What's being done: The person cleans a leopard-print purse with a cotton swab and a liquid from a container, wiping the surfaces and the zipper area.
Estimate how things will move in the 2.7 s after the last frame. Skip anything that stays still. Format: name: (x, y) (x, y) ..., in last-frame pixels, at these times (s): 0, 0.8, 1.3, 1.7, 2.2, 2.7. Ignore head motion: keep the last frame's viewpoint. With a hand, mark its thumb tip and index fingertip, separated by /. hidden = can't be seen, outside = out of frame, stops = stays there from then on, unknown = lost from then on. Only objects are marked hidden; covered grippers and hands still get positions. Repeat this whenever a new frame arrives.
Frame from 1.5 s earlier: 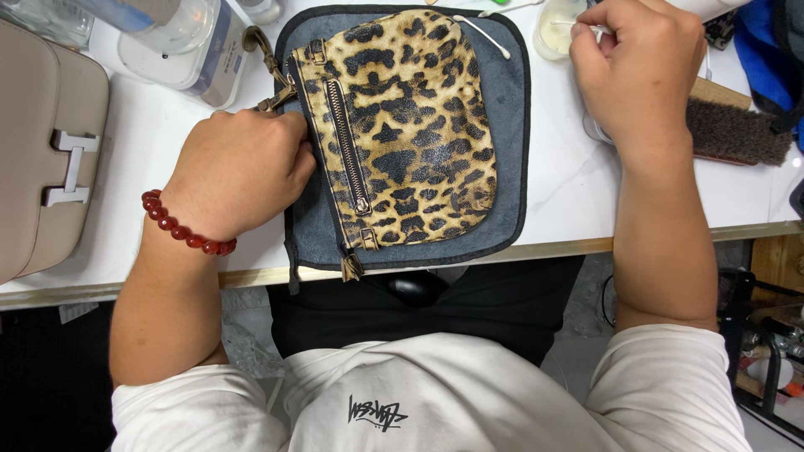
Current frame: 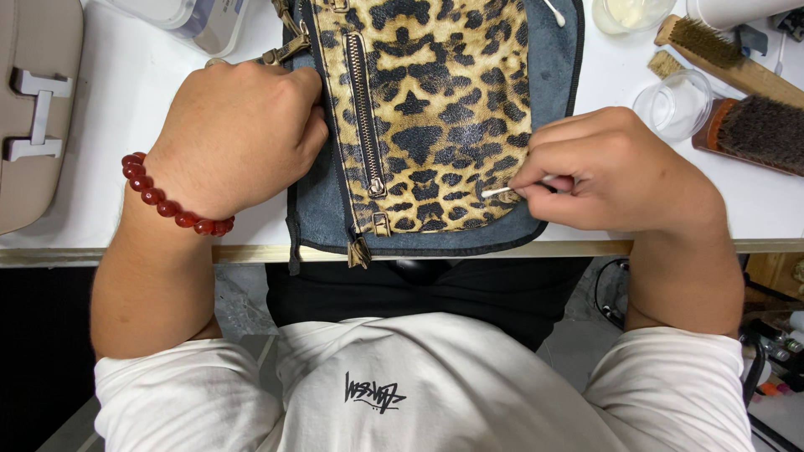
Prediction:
white cotton swab: (518, 187) (502, 204) (497, 221) (495, 223) (492, 214) (474, 241)
left hand: (305, 109)/(291, 113) (312, 112)/(290, 111) (313, 124)/(294, 121) (315, 153)/(290, 148) (369, 254)/(316, 198) (377, 263)/(317, 196)
right hand: (524, 196)/(519, 191) (498, 222)/(504, 221) (494, 223)/(498, 223) (493, 222)/(498, 223) (493, 219)/(496, 223) (475, 236)/(479, 241)

